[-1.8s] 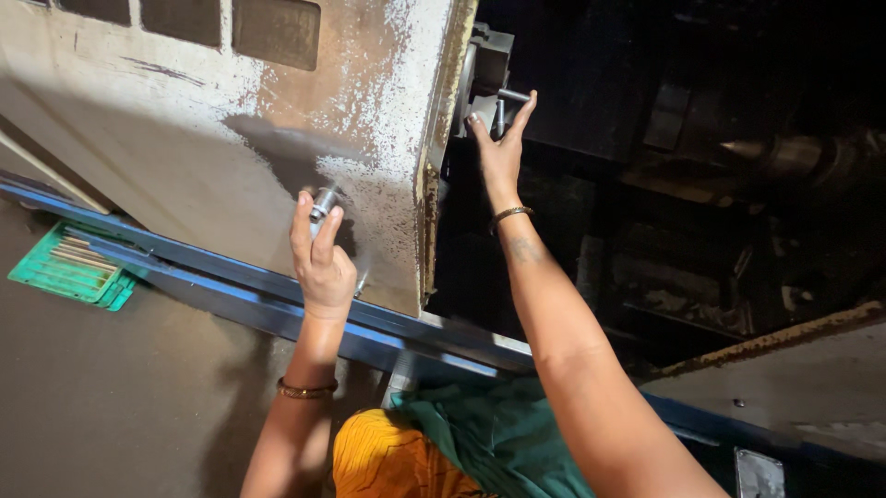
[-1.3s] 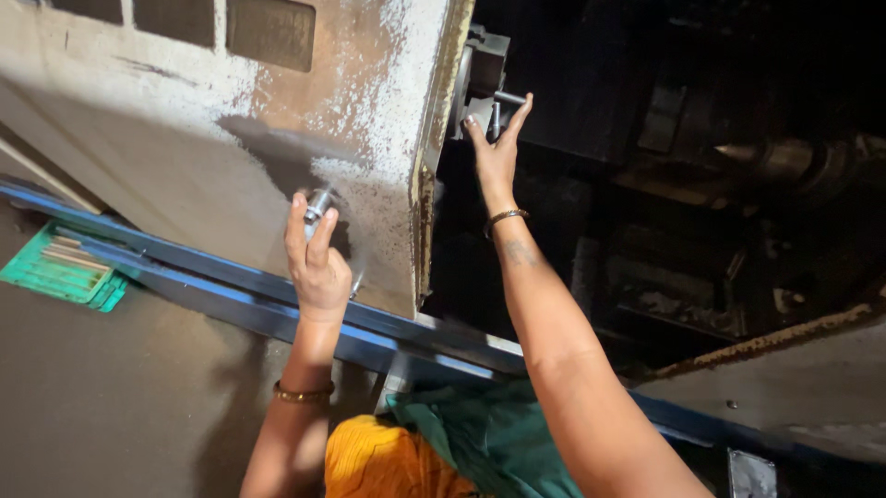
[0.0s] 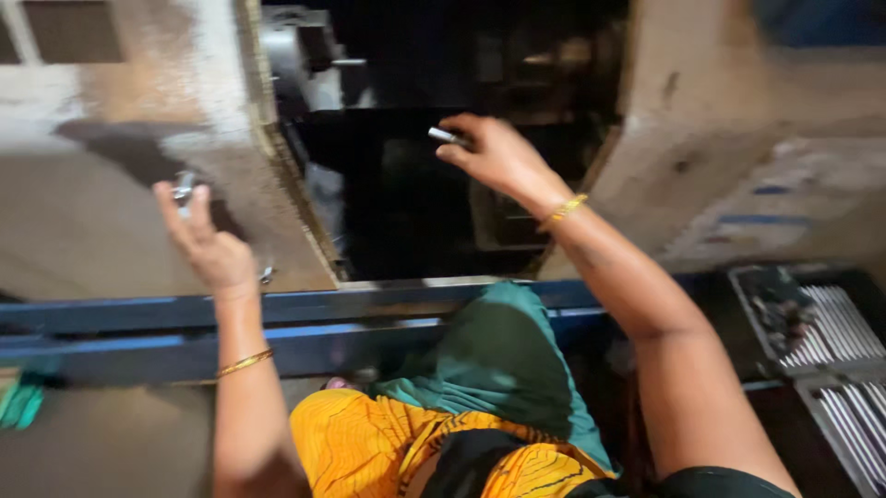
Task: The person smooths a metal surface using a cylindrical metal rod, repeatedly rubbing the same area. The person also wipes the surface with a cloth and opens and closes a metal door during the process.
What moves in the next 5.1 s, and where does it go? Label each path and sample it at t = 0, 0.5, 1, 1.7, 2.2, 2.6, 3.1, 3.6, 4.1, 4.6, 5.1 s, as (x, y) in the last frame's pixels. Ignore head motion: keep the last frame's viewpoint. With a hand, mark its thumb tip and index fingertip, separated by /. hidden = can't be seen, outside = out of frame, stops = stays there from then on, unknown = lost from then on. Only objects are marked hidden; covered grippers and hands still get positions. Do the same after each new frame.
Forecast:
sliding metal machine door with window grid and handle: (104, 145) (172, 142) (216, 130) (327, 128) (337, 128) (361, 130) (376, 134) (367, 139) stops
shiny machined steel rod: (448, 137) hidden hidden (627, 151) (635, 170) (647, 167) (646, 154) (574, 256) (554, 288) (570, 305) (575, 304)
left hand: (206, 225)/(201, 188) (228, 234)/(226, 193) (317, 222)/(321, 186) (479, 222)/(503, 200) (496, 227)/(527, 207) (517, 225)/(547, 208) (514, 236)/(539, 214) (506, 296)/(528, 283) (558, 292)/(551, 265) (582, 298)/(567, 287) (575, 287)/(572, 284)

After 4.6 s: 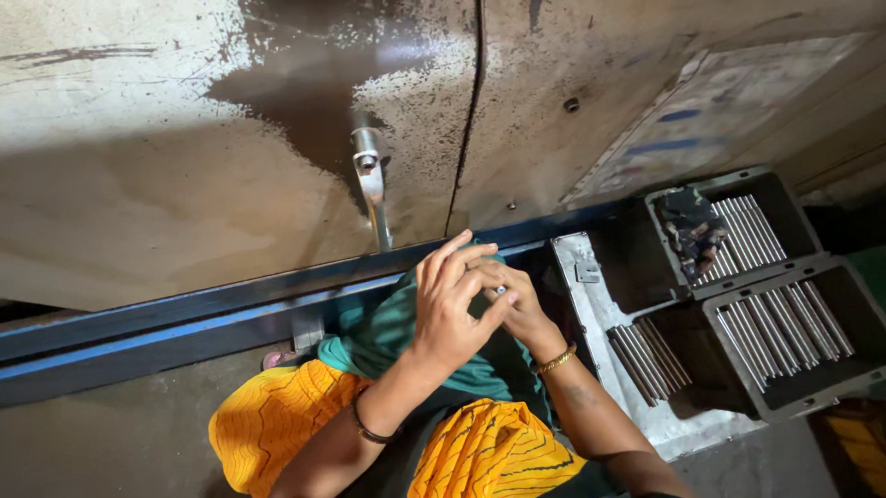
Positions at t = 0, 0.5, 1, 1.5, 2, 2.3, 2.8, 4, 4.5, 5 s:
shiny machined steel rod: (500, 290) (506, 287) (620, 261) (745, 231) (754, 237) hidden hidden hidden hidden hidden
dark patterned cloth rag: (691, 231) (691, 231) (691, 231) (691, 231) (691, 231) (691, 231) (691, 231) (678, 223) (634, 227) (537, 229)
left hand: (512, 292)/(496, 281) (504, 279)/(501, 274) (611, 272)/(628, 246) (673, 277)/(706, 249) (669, 292)/(684, 259) (663, 293)/(675, 262) (666, 293)/(677, 260) (593, 283)/(621, 280) (572, 253)/(578, 231) (533, 229)/(536, 239)
right hand: (478, 287)/(471, 278) (489, 284)/(481, 273) (610, 268)/(605, 244) (734, 239)/(742, 220) (754, 246)/(757, 223) (768, 235)/(770, 222) (785, 248)/(802, 235) (664, 219)/(672, 222) (683, 232)/(655, 213) (536, 241)/(548, 235)

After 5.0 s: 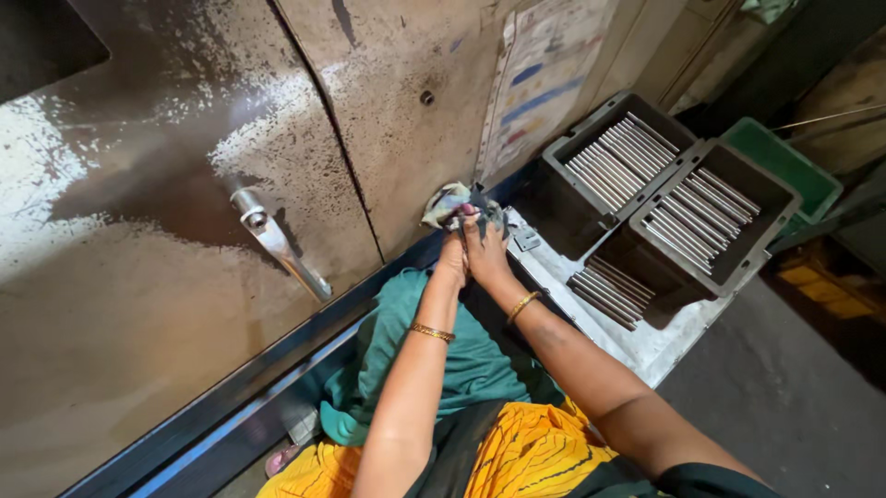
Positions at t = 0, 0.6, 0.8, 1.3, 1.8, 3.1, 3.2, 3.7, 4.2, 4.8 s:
dark patterned cloth rag: (464, 210) (464, 210) (477, 213) (501, 219) (518, 217) (582, 156) (583, 155) (574, 158) stops
left hand: (465, 212)/(473, 219) (474, 200)/(478, 214) (481, 198)/(485, 217) (508, 221)/(509, 219) (511, 213)/(523, 219) (516, 229)/(523, 224) (516, 228)/(522, 224) (533, 253)/(546, 241) (541, 275)/(550, 273) (537, 272)/(544, 273)
right hand: (469, 221)/(481, 211) (469, 223)/(478, 229) (517, 206)/(503, 212) (498, 223)/(501, 194) (530, 191)/(530, 185) (522, 173)/(549, 145) (522, 174)/(549, 143) (542, 214)/(558, 171) (580, 289)/(576, 275) (579, 283)/(581, 269)

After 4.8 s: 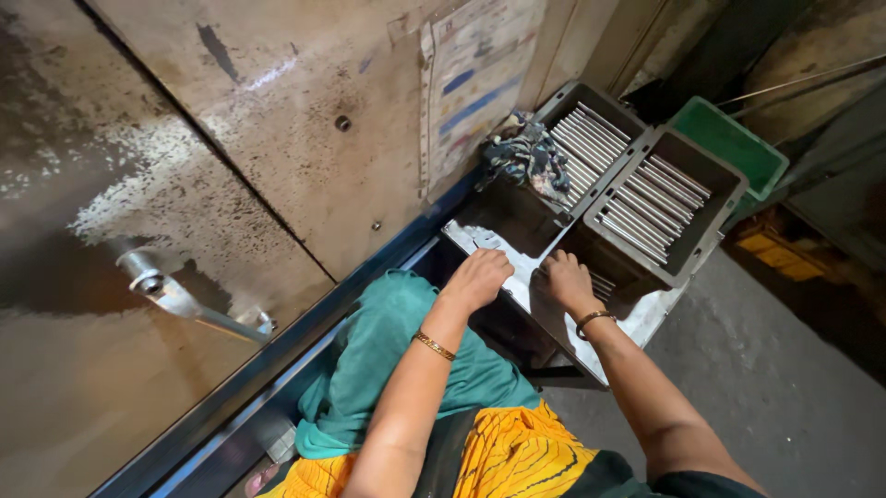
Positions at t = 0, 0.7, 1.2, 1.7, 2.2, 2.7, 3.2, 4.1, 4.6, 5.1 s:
dull dark metal rod: hidden (537, 231) (431, 256) (328, 296) (175, 272) (164, 254) (166, 244) (184, 242) (202, 238) (208, 236)
left hand: (497, 276)/(505, 276) (506, 280)/(506, 249) (441, 329)/(437, 289) (353, 370)/(351, 328) (150, 275)/(100, 238) (159, 249)/(85, 221) (145, 259)/(92, 213) (154, 257)/(98, 210) (163, 244)/(110, 202) (165, 242)/(117, 198)
right hand: (543, 279)/(545, 266) (541, 211)/(541, 187) (441, 208)/(428, 186) (332, 300)/(299, 244) (131, 282)/(99, 216) (127, 239)/(112, 216) (126, 230)/(115, 209) (145, 212)/(129, 196) (166, 208)/(148, 194) (170, 209)/(153, 193)

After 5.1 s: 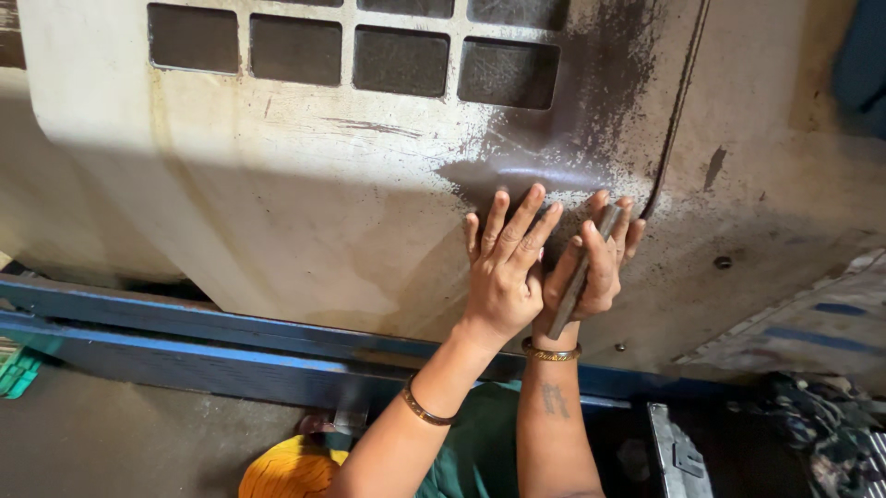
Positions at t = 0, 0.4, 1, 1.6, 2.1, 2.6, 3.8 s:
left hand: (533, 249)/(559, 208) (529, 254)/(555, 211) (556, 252)/(560, 212) (552, 258)/(561, 222) (550, 262)/(564, 220) (549, 263)/(567, 226) (545, 268)/(564, 237)
right hand: (581, 239)/(585, 223) (581, 241)/(583, 230) (565, 224)/(569, 223) (566, 224)/(573, 219) (564, 233)/(570, 224) stops

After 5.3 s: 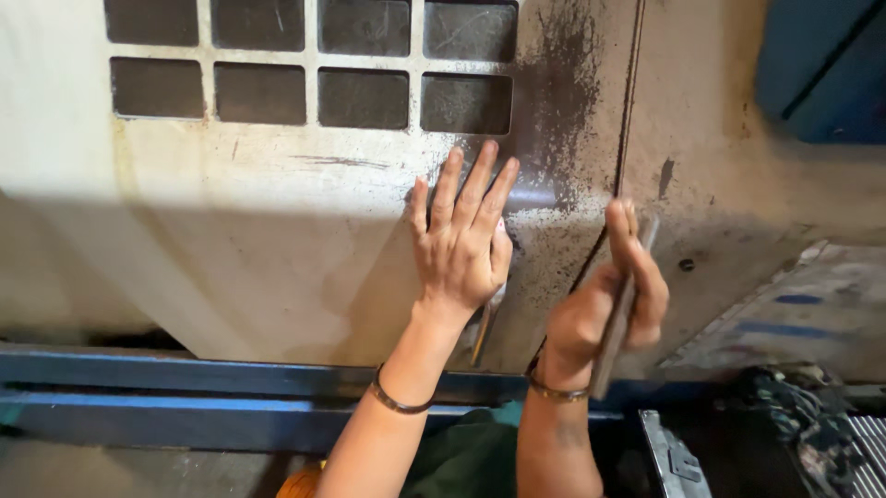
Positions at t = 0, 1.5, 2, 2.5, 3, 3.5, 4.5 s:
dull dark metal rod: (623, 307) (545, 274) stops
left hand: (498, 219)/(513, 161) (487, 221)/(497, 167) (488, 223)/(497, 172) (486, 220)/(486, 171) stops
right hand: (624, 273)/(635, 241) (535, 262)/(537, 221) (536, 262)/(532, 222) (544, 262)/(535, 223) stops

